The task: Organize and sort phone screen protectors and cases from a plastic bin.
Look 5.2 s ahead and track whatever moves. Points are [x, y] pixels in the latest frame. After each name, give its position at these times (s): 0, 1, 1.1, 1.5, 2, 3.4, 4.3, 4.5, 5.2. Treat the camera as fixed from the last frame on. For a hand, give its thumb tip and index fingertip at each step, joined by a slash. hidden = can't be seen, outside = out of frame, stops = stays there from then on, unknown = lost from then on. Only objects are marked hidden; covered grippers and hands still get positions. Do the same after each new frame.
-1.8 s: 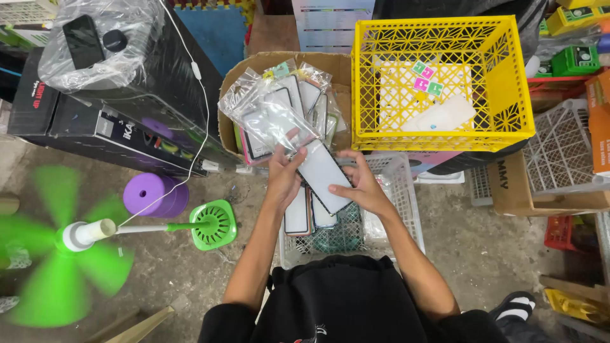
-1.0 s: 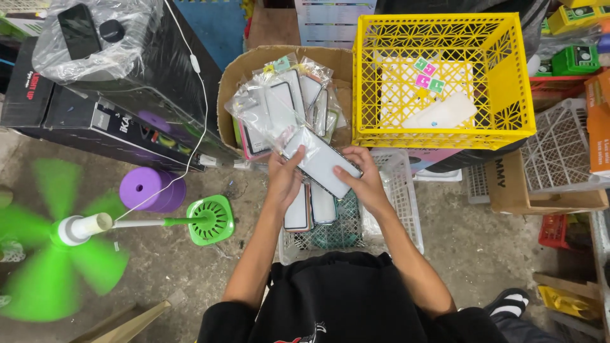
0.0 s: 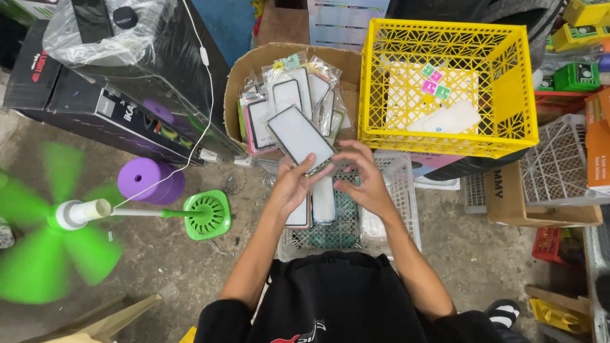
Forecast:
large black-edged phone case: [300, 139] [337, 148] [338, 148] [326, 142] [298, 114] [285, 98] stops
clear plastic sleeve with yellow print: [295, 133] [336, 141] [337, 141] [325, 135] [297, 109] [284, 94] stops
light-blue-edged phone case: [323, 200] [323, 200] [323, 200] [323, 200] [323, 200] [325, 192] [402, 192] [406, 194] [396, 196]
left hand: [311, 156]/[314, 148] [335, 181]/[319, 149] [334, 178]/[321, 152] [325, 169]/[318, 156] [292, 144]/[282, 132] [300, 195]/[299, 186] [365, 216]/[359, 209] [369, 223]/[355, 211] [358, 212]/[360, 213]
right hand: [332, 185]/[335, 158] [353, 180]/[354, 159] [352, 179]/[355, 159] [343, 170]/[343, 162] [311, 136]/[315, 127] [331, 204]/[336, 200] [398, 208]/[409, 198] [402, 210]/[413, 201] [394, 211]/[404, 199]

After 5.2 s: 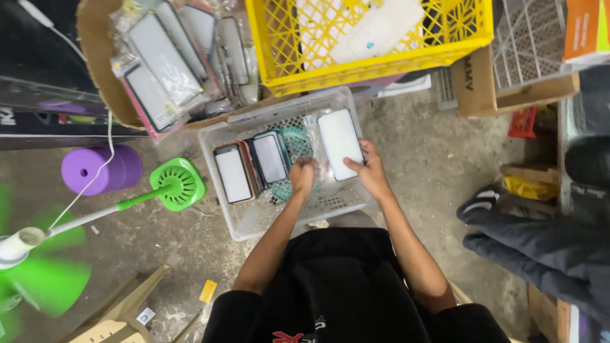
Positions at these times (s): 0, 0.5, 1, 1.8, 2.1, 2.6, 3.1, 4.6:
light-blue-edged phone case: [340, 145] [268, 147] [224, 140] [222, 155] [216, 152] [210, 165] [217, 168] [188, 147]
clear plastic sleeve with pink tab: [321, 143] [238, 157] [190, 136] [88, 129] [90, 130] [86, 125] [112, 120] [180, 140]
left hand: [311, 163]/[315, 161] [265, 169]/[263, 155] [230, 154]/[231, 134] [139, 131]/[144, 107] [143, 130]/[145, 110] [149, 128]/[143, 101] [172, 129]/[164, 107] [216, 155]/[214, 128]
right hand: [345, 159]/[355, 141] [281, 160]/[285, 134] [246, 155]/[249, 119] [255, 162]/[246, 112] [249, 160]/[239, 109] [242, 173]/[228, 120] [247, 178]/[224, 131] [238, 175]/[235, 141]

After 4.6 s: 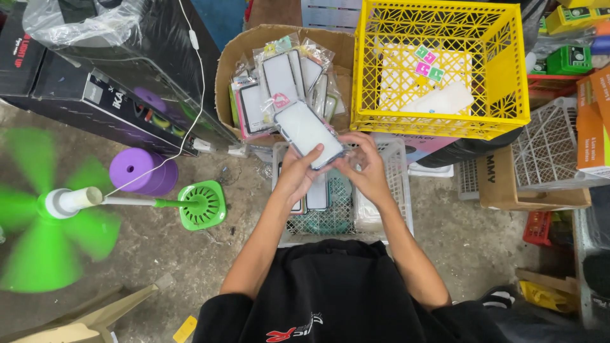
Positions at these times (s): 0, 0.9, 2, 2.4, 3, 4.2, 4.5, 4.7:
light-blue-edged phone case: [309, 134] [314, 148] [251, 125] [250, 114] [241, 88] stops
clear plastic sleeve with pink tab: [304, 129] [312, 141] [249, 120] [249, 108] [240, 84] stops
navy-edged phone case: [316, 192] [316, 192] [316, 192] [316, 192] [316, 192] [316, 192] [316, 173] [326, 163]
left hand: [320, 148]/[320, 131] [322, 169]/[320, 151] [254, 153]/[243, 137] [255, 140]/[244, 131] [247, 137]/[237, 120] [304, 182]/[306, 174] [308, 180]/[310, 171] [319, 174]/[305, 160]
right hand: [335, 165]/[342, 139] [332, 176]/[339, 149] [277, 149]/[284, 130] [267, 155]/[263, 131] [273, 145]/[262, 120] [316, 193]/[325, 181] [320, 191]/[323, 183] [329, 186]/[330, 181]

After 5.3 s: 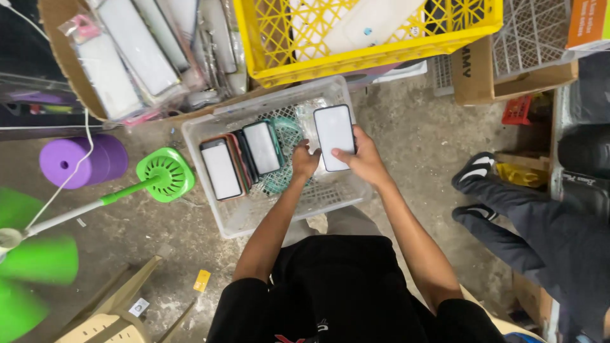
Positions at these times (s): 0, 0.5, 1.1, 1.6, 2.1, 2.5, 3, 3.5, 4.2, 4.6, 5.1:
navy-edged phone case: [335, 138] [348, 134] [349, 140] [321, 151] [239, 175] [217, 198] [218, 242] [233, 234] [224, 227] [227, 212] [221, 210]
clear plastic sleeve with white print: [310, 129] [310, 129] [316, 130] [296, 162] [168, 204] [60, 215] outside outside outside [1, 234] [2, 195]
left hand: [320, 149]/[306, 138] [323, 151]/[309, 141] [324, 151]/[310, 147] [310, 166]/[308, 158] [227, 162]/[227, 151] [208, 169]/[184, 131] [104, 181]/[118, 129] [158, 164]/[152, 128] [163, 170]/[152, 129] [126, 168]/[151, 135] [185, 167]/[172, 133]
right hand: [333, 151]/[338, 132] [341, 149]/[345, 127] [344, 154]/[346, 131] [320, 155]/[323, 133] [257, 164]/[253, 132] [243, 178]/[235, 136] [247, 212]/[229, 145] [255, 207]/[243, 153] [242, 208]/[253, 150] [243, 197]/[258, 141] [237, 202]/[256, 139]

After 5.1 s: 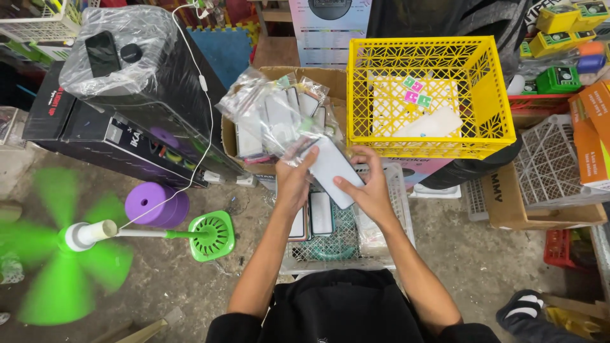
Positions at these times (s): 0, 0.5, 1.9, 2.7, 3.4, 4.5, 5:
navy-edged phone case: [333, 172] [317, 159] [289, 157] [258, 130] [254, 126] stops
clear plastic sleeve with white print: [269, 118] [296, 139] [286, 152] [255, 126] stops
dark-green-edged phone case: [320, 212] [320, 212] [320, 212] [320, 212] [320, 212] [334, 198] [381, 195]
left hand: [315, 150]/[311, 137] [297, 148]/[302, 142] [285, 176]/[290, 170] [255, 145]/[242, 135] [317, 196]/[327, 182] [326, 192]/[326, 178] [353, 206]/[350, 209]
right hand: [335, 180]/[355, 148] [338, 185]/[347, 148] [307, 172]/[313, 160] [284, 152]/[284, 146] [332, 202]/[330, 195] [341, 209]/[342, 206] [384, 201]/[393, 190]

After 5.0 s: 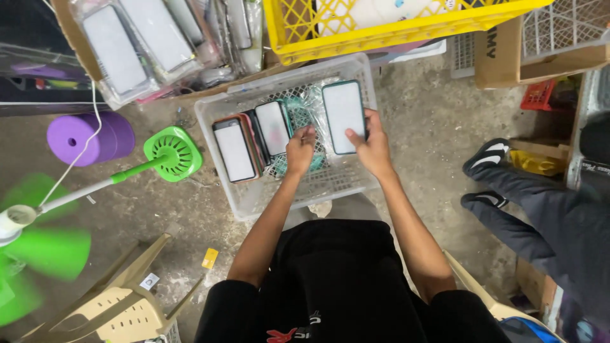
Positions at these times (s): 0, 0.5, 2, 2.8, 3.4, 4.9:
dark-green-edged phone case: [344, 117] [366, 123] [280, 148] [267, 155] [233, 140] [182, 142]
clear plastic sleeve with green sticker: [319, 119] [326, 121] [65, 129] [104, 98] [174, 146] [139, 158]
left hand: [313, 128]/[311, 129] [321, 144]/[312, 139] [159, 137]/[133, 103] [217, 147]/[189, 108] [201, 142]/[180, 112] [165, 189]/[134, 142]
right hand: [346, 131]/[359, 111] [371, 136]/[381, 116] [292, 172]/[295, 116] [286, 174]/[306, 125] [284, 191]/[279, 139] [218, 164]/[218, 156]

